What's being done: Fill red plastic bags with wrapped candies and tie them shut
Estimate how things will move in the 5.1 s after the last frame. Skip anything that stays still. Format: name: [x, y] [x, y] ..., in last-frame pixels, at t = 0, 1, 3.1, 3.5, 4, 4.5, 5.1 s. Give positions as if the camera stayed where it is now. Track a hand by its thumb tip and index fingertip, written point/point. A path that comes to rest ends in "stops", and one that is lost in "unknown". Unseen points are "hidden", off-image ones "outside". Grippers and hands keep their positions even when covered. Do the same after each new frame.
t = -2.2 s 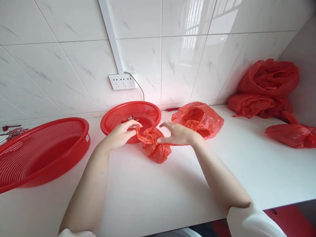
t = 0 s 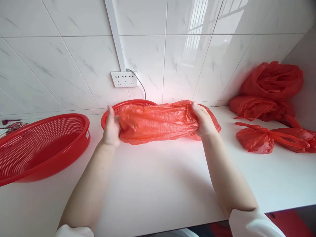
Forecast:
red plastic bag: [157, 122] [162, 151] [153, 151] [149, 158] [149, 160] [144, 161] [144, 161]
left hand: [110, 106]/[134, 121] [159, 140]/[165, 142] [150, 159]/[143, 146] [140, 160]/[143, 156] [137, 178]/[146, 146] [126, 131]/[135, 139] [134, 146]/[135, 146]
right hand: [194, 102]/[187, 116] [160, 140]/[158, 143] [159, 148]/[155, 152] [169, 159]/[158, 155] [170, 166]/[153, 141] [161, 155]/[151, 143] [153, 137]/[149, 134]

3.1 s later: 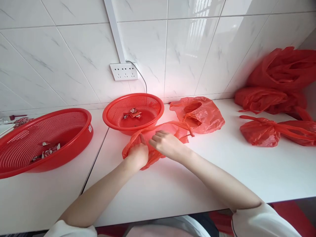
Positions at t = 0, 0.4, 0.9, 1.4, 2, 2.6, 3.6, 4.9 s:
red plastic bag: [154, 144] [149, 151] [150, 152] [143, 155] stops
red plastic colander: [134, 113] [134, 113] [134, 113] [134, 113] [130, 101] [127, 98] [129, 99] [141, 99]
red and gold candy packet: hidden hidden hidden hidden [137, 122] [137, 122] [137, 122] [146, 123]
red and white wrapped candy: hidden hidden hidden hidden [145, 123] [147, 127] [144, 156] [144, 156]
small wrapped candy: hidden hidden hidden hidden hidden hidden [146, 135] [153, 160]
left hand: [151, 152]/[144, 139] [141, 152]/[145, 149] [139, 170]/[147, 139] [127, 125]/[136, 132] [135, 139]/[136, 139] [134, 139]/[134, 135] [134, 139]/[133, 135] [139, 143]/[141, 134]
right hand: [160, 141]/[156, 145] [170, 151]/[159, 148] [171, 159]/[154, 135] [162, 148]/[152, 136] [154, 130]/[149, 128] [148, 137]/[140, 136] [150, 133]/[146, 131] [139, 144]/[134, 136]

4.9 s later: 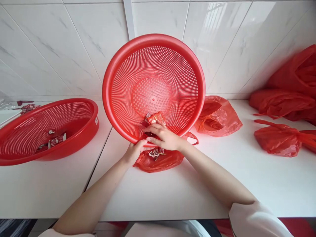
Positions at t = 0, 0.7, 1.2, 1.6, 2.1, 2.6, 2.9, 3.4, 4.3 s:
red plastic colander: [154, 92] [149, 93] [150, 95] [149, 93] [136, 93] [142, 94] [151, 94] [136, 101] [161, 50]
red plastic colander: [48, 130] [48, 130] [48, 130] [48, 130] [48, 130] [48, 130] [48, 130] [48, 130] [39, 133]
red and gold candy packet: [157, 119] [153, 121] [157, 124] [161, 126] [162, 124] [156, 154] stops
dark red wrapped candy: [147, 120] [147, 120] [147, 120] [147, 120] [147, 120] [151, 125] [157, 131] [157, 128] [159, 144]
left hand: [147, 139]/[149, 131] [142, 136]/[145, 130] [142, 135]/[144, 131] [142, 135]/[144, 131] [137, 132]/[140, 129] [140, 134]/[144, 129] [143, 136]/[146, 132] [134, 130]/[138, 127] [110, 123]/[100, 114]
right hand: [148, 141]/[143, 132] [154, 130]/[152, 117] [157, 136]/[154, 134] [160, 125]/[172, 131] [161, 124]/[160, 124] [158, 130]/[155, 128] [156, 137]/[152, 131] [160, 131]/[153, 131] [185, 104]/[191, 96]

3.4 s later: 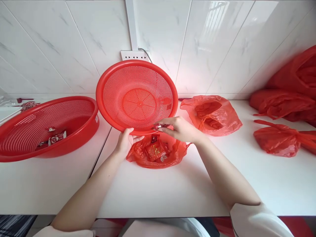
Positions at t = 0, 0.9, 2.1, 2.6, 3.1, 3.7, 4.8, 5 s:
red plastic bag: [157, 151] [157, 151] [157, 151] [157, 151] [157, 151] [157, 151] [177, 137] [171, 145]
red plastic colander: [137, 99] [163, 48] [59, 95] [29, 146] [51, 135] [35, 126] stops
red plastic colander: [48, 128] [39, 130] hidden hidden [146, 104] stops
dark red wrapped candy: [157, 126] [159, 142] [159, 142] [159, 142] [159, 142] [159, 142] hidden hidden
left hand: [134, 128]/[138, 126] [111, 121]/[101, 112] unknown
right hand: [161, 129]/[154, 129] [186, 103]/[192, 95] [157, 123]/[158, 112] [87, 148]/[94, 133] [96, 142]/[88, 142] [109, 156]/[103, 147] [236, 60]/[241, 44] [188, 98]/[177, 88]

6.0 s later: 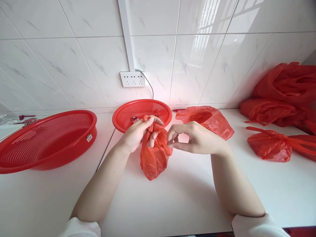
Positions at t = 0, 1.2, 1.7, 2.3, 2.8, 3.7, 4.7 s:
red plastic bag: [155, 155] [167, 145] [174, 147] [178, 151] [204, 149] [276, 143] [276, 143]
bundle of red plastic bags: [207, 122] [207, 122] [207, 122] [207, 122] [207, 122] [218, 122] hidden
left hand: [154, 118]/[164, 124] [149, 125]/[146, 133] [141, 131]/[136, 142] [145, 134]/[136, 142] [145, 135]/[138, 142] [147, 132]/[146, 132] [172, 145]/[174, 141]
right hand: [173, 145]/[171, 144] [193, 102]/[185, 119] [203, 109]/[210, 123] [180, 145]/[188, 144] unknown

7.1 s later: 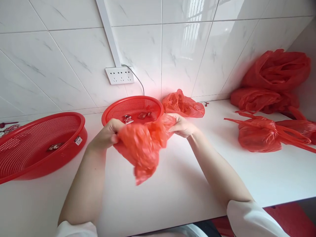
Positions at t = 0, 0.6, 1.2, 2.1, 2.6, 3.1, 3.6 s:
red plastic bag: [143, 145] [150, 147] [151, 150] [158, 146] [156, 146] [149, 152] [149, 152]
right hand: [167, 132]/[162, 127] [177, 141]/[171, 133] [171, 140]/[187, 150] [167, 138]/[168, 138] [173, 148]/[170, 145] [159, 152]/[154, 147] [163, 139]/[165, 140]

